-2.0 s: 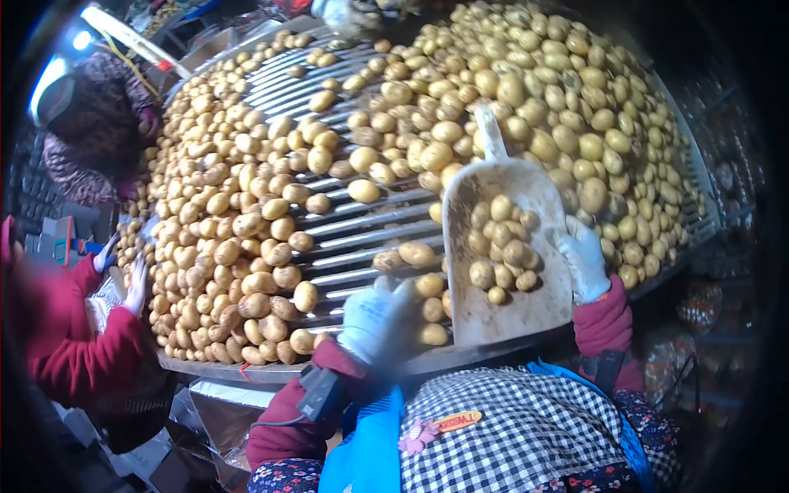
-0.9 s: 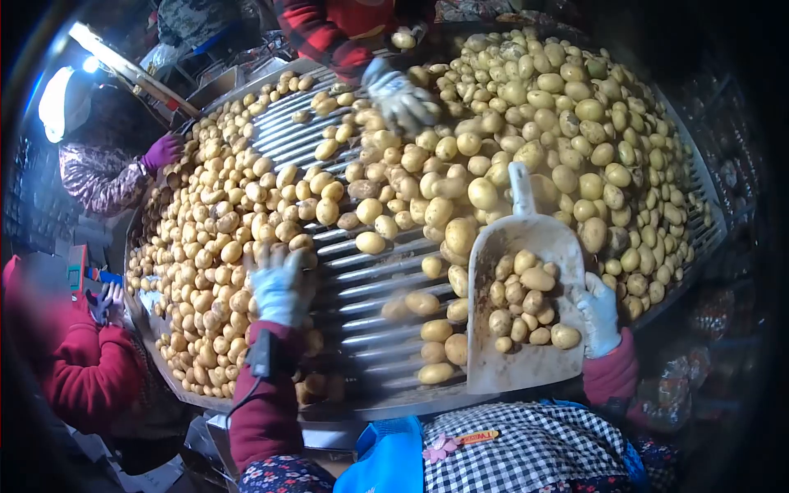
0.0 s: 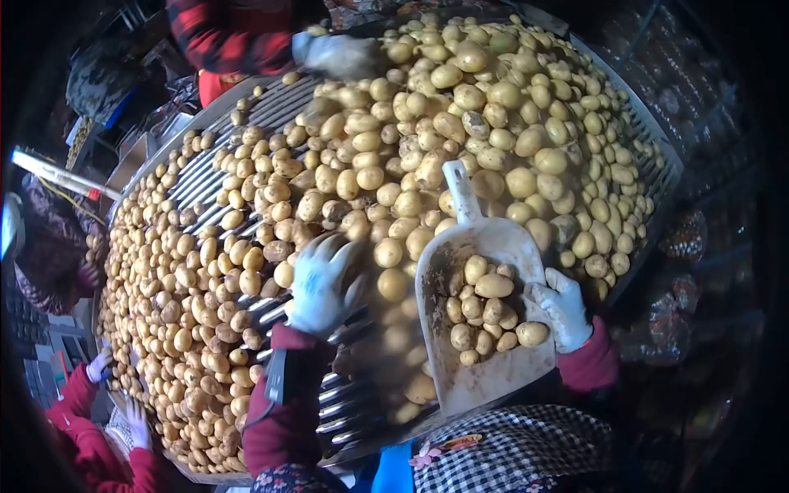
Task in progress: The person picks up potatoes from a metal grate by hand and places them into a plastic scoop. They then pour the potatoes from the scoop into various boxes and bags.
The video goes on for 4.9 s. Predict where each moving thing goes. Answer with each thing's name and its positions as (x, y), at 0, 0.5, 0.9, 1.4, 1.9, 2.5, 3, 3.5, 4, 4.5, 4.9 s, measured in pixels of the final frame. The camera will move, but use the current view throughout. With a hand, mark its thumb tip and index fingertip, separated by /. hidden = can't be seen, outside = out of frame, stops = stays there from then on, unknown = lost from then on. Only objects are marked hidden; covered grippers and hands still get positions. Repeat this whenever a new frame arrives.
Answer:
white plastic scoop: (485, 306) (483, 304) (483, 305) (473, 300) (426, 314) (414, 320) (421, 303) (466, 315) (496, 304) (501, 309) (483, 312)
yellow potato: hidden hidden hidden (313, 402) outside outside hidden hidden hidden hidden hidden
oval yellow potato: hidden hidden hidden hidden hidden hidden hidden (331, 384) (331, 384) (351, 407) (370, 426)
left hand: (360, 273)/(356, 239) (341, 233)/(353, 210) (307, 265)/(305, 252) (302, 399)/(293, 379) outside outside outside (386, 446)/(354, 441) (349, 411)/(349, 394) (347, 409)/(337, 381) (380, 432)/(346, 416)
right hand: (530, 286)/(527, 286) (526, 282)/(522, 281) (526, 282)/(522, 280) (520, 281)/(510, 276) (454, 293)/(443, 292) (448, 306)/(431, 301) (453, 274)/(441, 271) (506, 286)/(494, 278) (540, 279)/(533, 274) (546, 282)/(537, 275) (528, 281)/(514, 278)

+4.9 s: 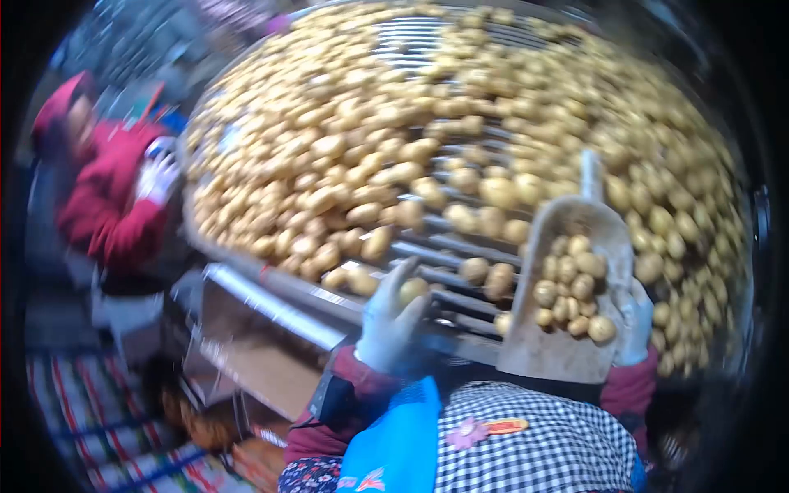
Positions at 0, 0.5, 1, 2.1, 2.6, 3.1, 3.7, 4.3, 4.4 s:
white plastic scoop: (571, 283) (559, 292) (531, 254) (565, 261) (549, 258) (546, 253) (541, 253) stops
oval yellow potato: (414, 293) (318, 472) hidden hidden hidden hidden hidden hidden hidden
left hand: (428, 298)/(411, 263) (301, 479)/(303, 463) (256, 436)/(237, 432) (429, 155)/(432, 138) (435, 180)/(434, 173) (537, 179)/(554, 130) (405, 115)/(405, 105) (457, 116)/(457, 96) (459, 111)/(457, 95)
right hand: (618, 287)/(609, 278) (603, 289)/(587, 274) (586, 257)/(578, 243) (597, 281)/(594, 275) (586, 276)/(586, 276) (581, 274)/(580, 276) (581, 274)/(579, 262) stops

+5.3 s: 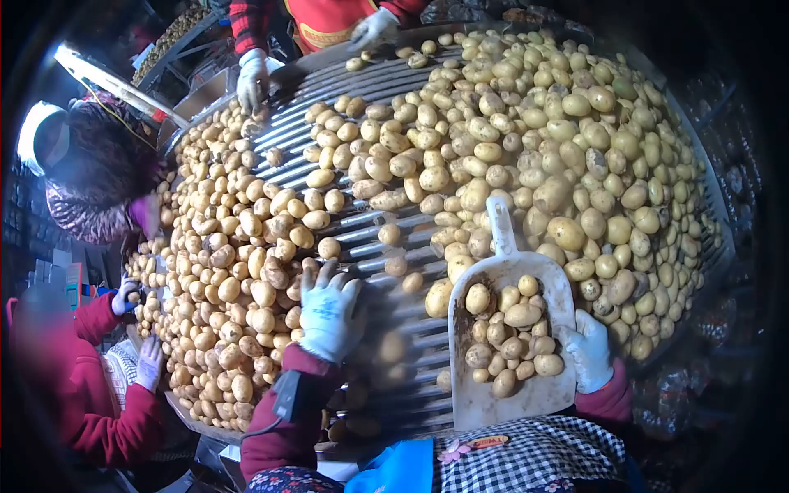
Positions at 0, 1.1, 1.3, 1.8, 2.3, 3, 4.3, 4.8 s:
white plastic scoop: (510, 333) (510, 333) (510, 333) (506, 335) (504, 334) (552, 334) (536, 331) (536, 332)
round yellow potato: hidden hidden hidden hidden hidden (595, 315) (576, 312) (576, 313)
left hand: (364, 306)/(364, 277) (436, 175)/(430, 148) (351, 196)/(345, 180) (243, 233)/(235, 217) (335, 255)/(339, 238) (524, 228)/(518, 182) (431, 216)/(433, 197) (528, 303)/(530, 257)
right hand: (556, 328)/(551, 317) (552, 333)/(549, 326) (552, 333)/(548, 324) (550, 329)/(544, 319) (548, 328)/(545, 321) (594, 338)/(591, 329) (578, 328)/(576, 321) (575, 328)/(571, 319)

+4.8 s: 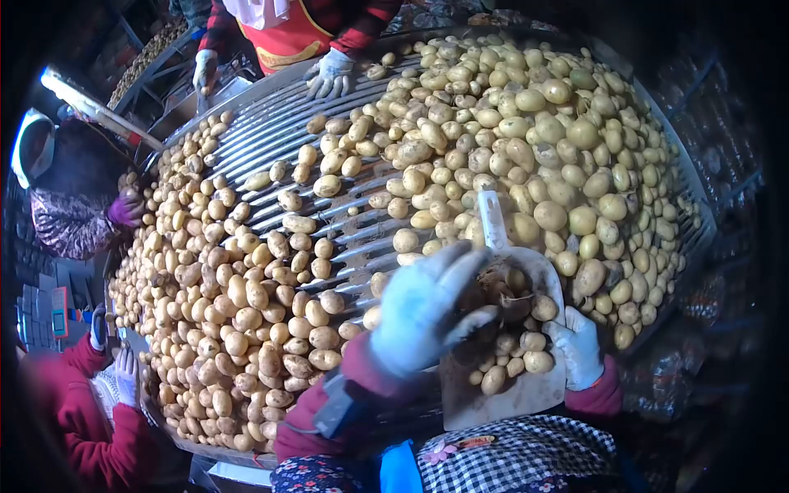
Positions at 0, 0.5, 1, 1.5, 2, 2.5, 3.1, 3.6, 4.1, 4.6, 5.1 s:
white plastic scoop: (503, 330) (500, 331) (500, 331) (502, 332) (508, 333) (513, 334) (520, 337) stops
round yellow potato: (544, 308) (543, 309) (542, 310) (542, 312) (549, 315) (549, 315) (561, 322) stops
left hand: (482, 300)/(477, 253) (323, 273)/(311, 256) (324, 280)/(324, 263) (491, 308)/(489, 239) (378, 226)/(372, 198) (498, 330)/(514, 260) (418, 222)/(422, 189) (328, 257)/(322, 224) (387, 230)/(383, 206) (453, 258)/(464, 220) (397, 266)/(404, 243)
right hand: (544, 323)/(539, 314) (544, 321)/(541, 315) (542, 325)/(542, 325) (546, 328)/(545, 328) (555, 338)/(553, 335) (554, 336)/(547, 328) (562, 337)/(564, 334) (560, 339)/(560, 335) (561, 339)/(563, 338) (561, 339)/(558, 330) (561, 337)/(556, 327)

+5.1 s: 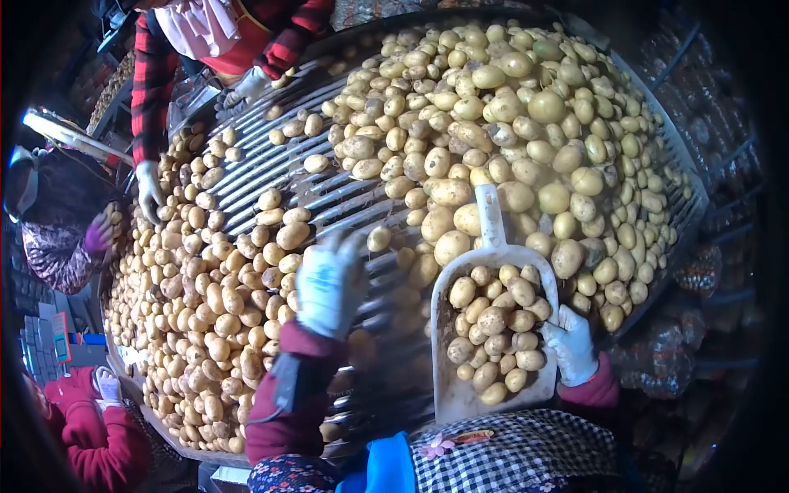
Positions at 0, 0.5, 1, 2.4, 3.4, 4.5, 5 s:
left hand: (357, 262)/(361, 239) (397, 282)/(404, 250) (405, 265)/(406, 245) (295, 366)/(281, 338) (261, 291)/(250, 274) (296, 398)/(292, 391) (332, 355)/(317, 331)
right hand: (540, 324)/(535, 313) (541, 323)/(540, 323) (542, 326)/(541, 323) (542, 326)/(544, 327) (543, 322)/(542, 315) (540, 323)/(541, 322) (535, 330)/(535, 322)

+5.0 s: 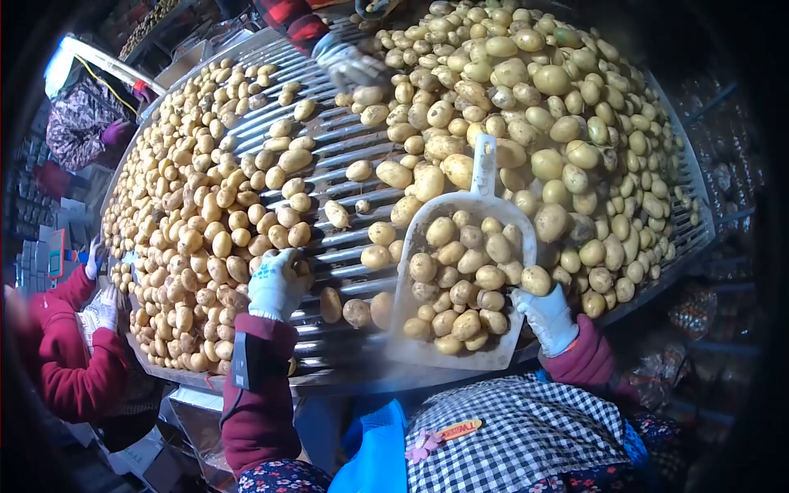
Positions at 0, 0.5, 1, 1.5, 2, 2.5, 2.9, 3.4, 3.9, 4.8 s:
white plastic scoop: (462, 276) (464, 273) (456, 270) (452, 264) (420, 312) (322, 440) (311, 479) outside outside outside
round yellow potato: (535, 281) (533, 276) (521, 273) (454, 402) (386, 489) outside outside outside hidden hidden
left hand: (306, 280)/(297, 254) (403, 301)/(395, 258) (497, 303)/(523, 255) (531, 301)/(542, 284) (476, 366)/(460, 346) outside outside outside outside outside
right hand: (510, 292)/(511, 285) (508, 296)/(507, 282) (504, 297)/(500, 293) (496, 311)/(489, 300) (492, 331)/(481, 323) (346, 450)/(331, 416) (308, 486)/(295, 465) outside/(318, 492) (320, 492)/(311, 480) outside/(271, 477)

